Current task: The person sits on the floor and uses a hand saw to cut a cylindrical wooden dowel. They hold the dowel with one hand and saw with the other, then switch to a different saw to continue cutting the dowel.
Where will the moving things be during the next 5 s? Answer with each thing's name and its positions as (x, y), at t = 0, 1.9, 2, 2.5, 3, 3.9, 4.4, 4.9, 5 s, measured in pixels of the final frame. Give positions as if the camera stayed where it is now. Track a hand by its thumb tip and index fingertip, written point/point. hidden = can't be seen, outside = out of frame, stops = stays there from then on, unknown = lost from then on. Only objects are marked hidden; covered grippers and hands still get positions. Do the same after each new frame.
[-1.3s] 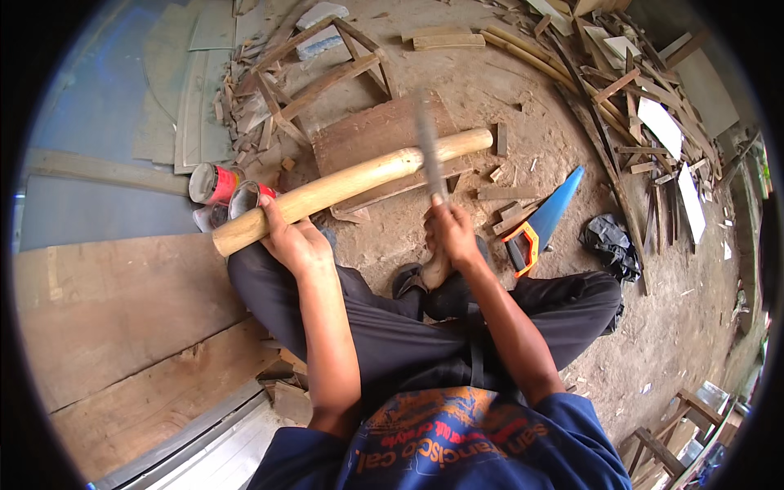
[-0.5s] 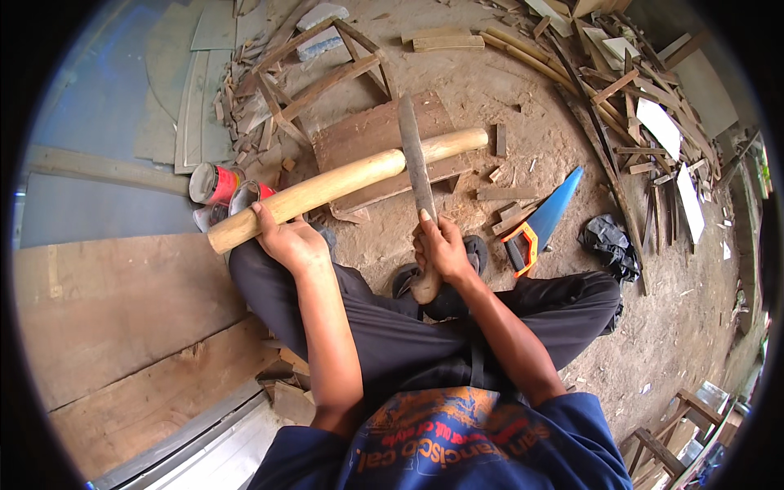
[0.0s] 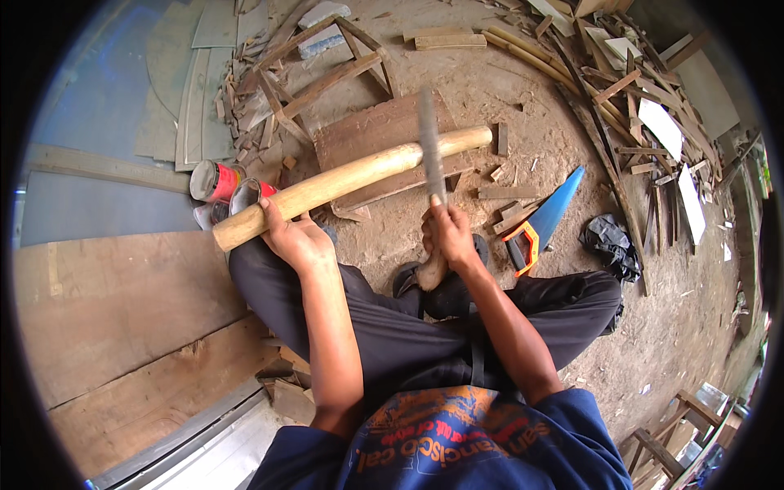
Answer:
bamboo tube: (355, 175) (383, 174) (387, 175) (464, 122) (465, 123) (418, 164) (371, 217) (357, 243) (356, 248)
machete with wooden handle: (435, 180) (533, 183) (535, 178) (602, 113) (562, 117) (445, 111) (388, 225) (392, 239) (371, 256)
left hand: (262, 200)/(258, 195) (251, 215)/(267, 193) (255, 214)/(271, 191) (300, 206)/(326, 178) (380, 207)/(402, 213) (423, 168)/(397, 101) (353, 199)/(322, 196) (314, 264)/(286, 266) (317, 267)/(288, 268)
right hand: (433, 200)/(427, 220) (513, 175)/(511, 175) (518, 168)/(517, 167) (567, 89)/(578, 92) (494, 150)/(519, 104) (427, 184)/(450, 126) (404, 268)/(408, 243) (406, 280)/(405, 257) (401, 287)/(399, 263)

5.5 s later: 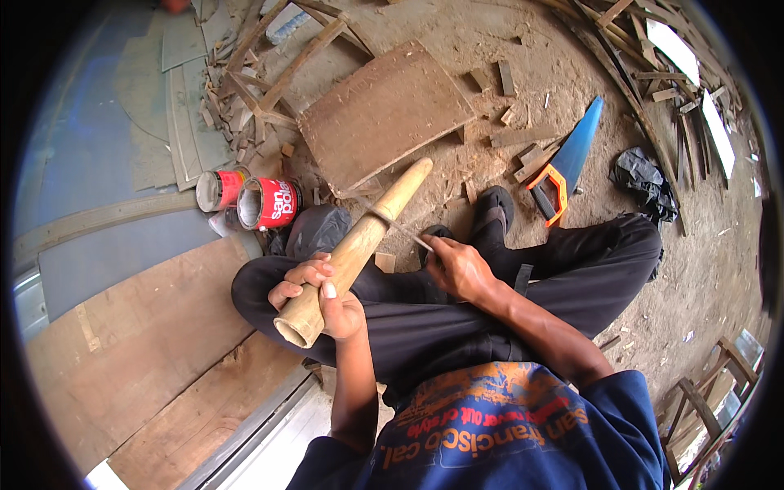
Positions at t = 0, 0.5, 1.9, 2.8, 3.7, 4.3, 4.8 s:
machete with wooden handle: (409, 234) (412, 227) (406, 224) (398, 246) (402, 240) (409, 234) (393, 245)
left hand: (328, 285)/(294, 288) (333, 293)/(297, 290) (322, 292)/(288, 286) (325, 300)/(294, 285) (341, 305)/(305, 282) (337, 304)/(302, 281) (334, 302)/(298, 281)

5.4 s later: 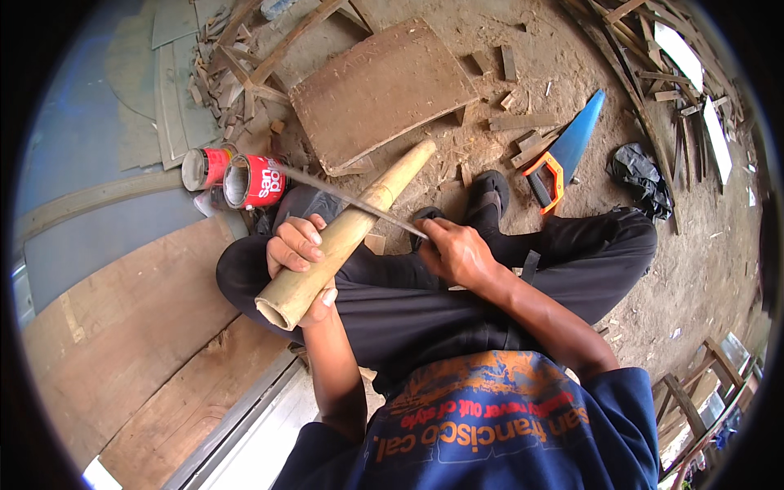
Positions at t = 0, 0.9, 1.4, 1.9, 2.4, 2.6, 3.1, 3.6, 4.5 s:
machete with wooden handle: (394, 220) (421, 204) (417, 212) (399, 218) (392, 216) (417, 204) (404, 206) (419, 207) (398, 212)
left hand: (334, 295)/(298, 267) (329, 292)/(294, 261) (336, 296)/(293, 259) (339, 297)/(297, 259) (332, 294)/(291, 255) (334, 295)/(293, 257) (322, 292)/(286, 252) stops

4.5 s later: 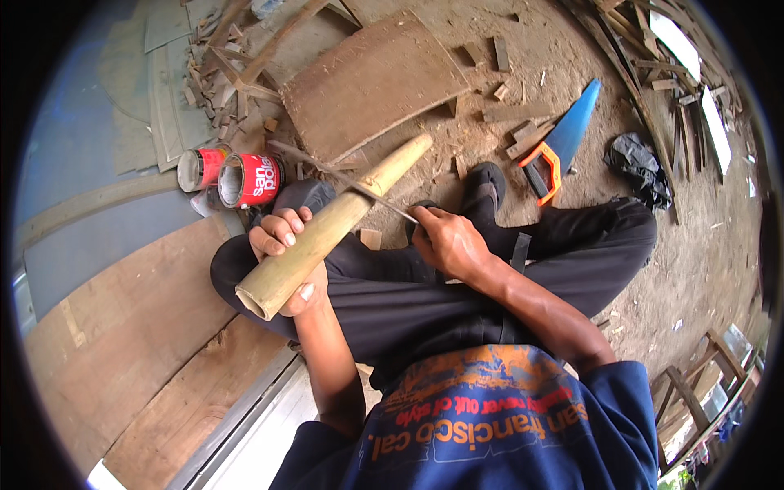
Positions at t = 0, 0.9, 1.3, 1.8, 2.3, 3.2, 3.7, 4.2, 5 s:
machete with wooden handle: (391, 206) (385, 218) (410, 194) (404, 207) (392, 215) (408, 203) (394, 214) (413, 206) (398, 209)
left hand: (311, 291)/(277, 250) (321, 298)/(291, 256) (320, 297)/(290, 254) (321, 297)/(290, 253) (320, 296)/(288, 252) (324, 302)/(298, 263) (323, 301)/(295, 255) stops
right hand: (420, 236)/(416, 218) (421, 241)/(418, 220) (428, 228)/(426, 212) (427, 236)/(426, 217) (431, 237)/(428, 219) (425, 235)/(424, 215) (428, 236)/(426, 218) (433, 232)/(432, 212) (426, 240)/(424, 222)

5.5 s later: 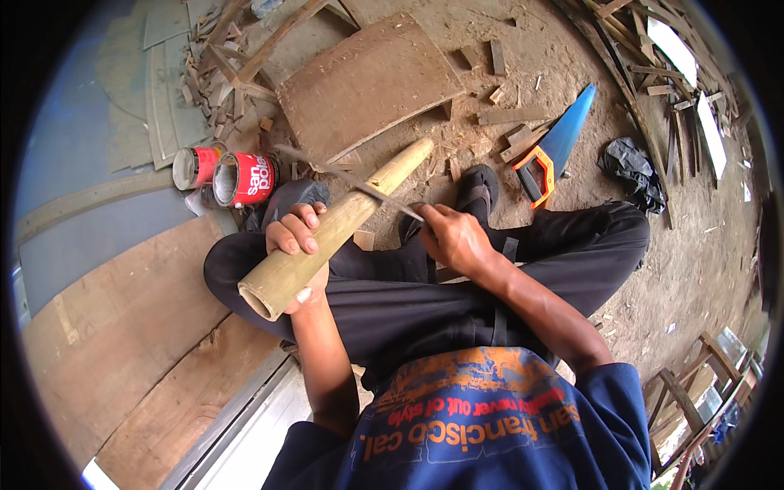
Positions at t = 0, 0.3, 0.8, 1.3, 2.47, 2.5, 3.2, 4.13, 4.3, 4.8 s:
bamboo tube: (339, 223) (343, 222) (346, 221) (349, 227) (347, 234) (348, 233) (354, 233) (352, 226) (350, 225) (328, 212)
machete with wooden handle: (396, 203) (398, 206) (429, 190) (398, 215) (412, 213) (415, 219) (396, 219) (427, 202) (439, 192) (436, 187)
left hand: (312, 298)/(289, 252) (313, 300)/(291, 254) (314, 307)/(295, 255) (310, 326)/(306, 264) (298, 319)/(304, 271) (295, 308)/(306, 272) (295, 272)/(312, 267) (294, 267)/(302, 262) (300, 288)/(301, 253) (253, 268)/(240, 210)
right hand: (423, 234)/(419, 215) (428, 233)/(423, 214) (438, 223)/(438, 210) (433, 237)/(428, 217) (436, 248)/(431, 227) (434, 251)/(429, 230) (431, 238)/(430, 220) (446, 223)/(446, 210) (455, 216)/(457, 202) (453, 217)/(455, 204)

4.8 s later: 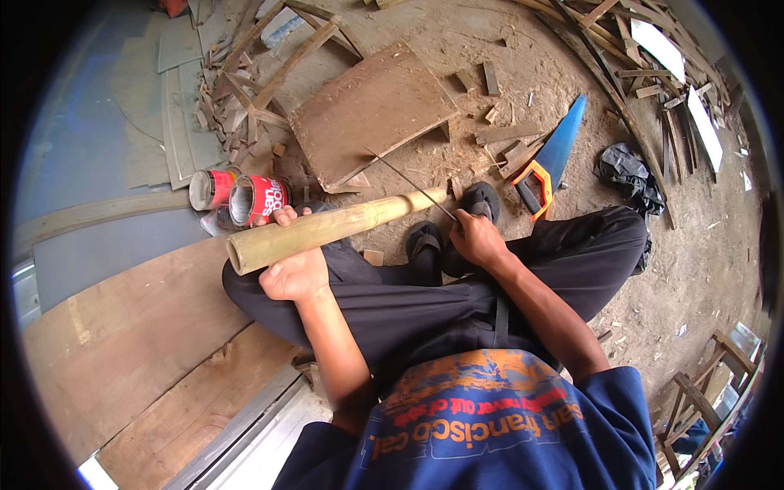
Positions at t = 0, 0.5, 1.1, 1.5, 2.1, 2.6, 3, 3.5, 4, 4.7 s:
machete with wooden handle: (439, 205) (395, 223) (386, 233) (414, 217) (403, 228) (406, 227) (409, 225) (410, 225) (405, 230) (392, 243)
left hand: (270, 272)/(259, 221) (245, 283)/(258, 227) (245, 273)/(255, 231) (258, 258)/(254, 229) (288, 230)/(263, 229) (284, 234)/(266, 232) (280, 233)/(268, 232) (286, 233)/(269, 230) (287, 227)/(272, 226) (293, 218)/(280, 218)
right hand: (455, 231)/(457, 220) (425, 258)/(413, 221) (429, 265)/(410, 228) (435, 263)/(422, 227) (435, 264)/(420, 228) (435, 264)/(421, 226) (435, 264)/(420, 227) (438, 262)/(424, 224) (434, 266)/(419, 229) (434, 269)/(416, 234)

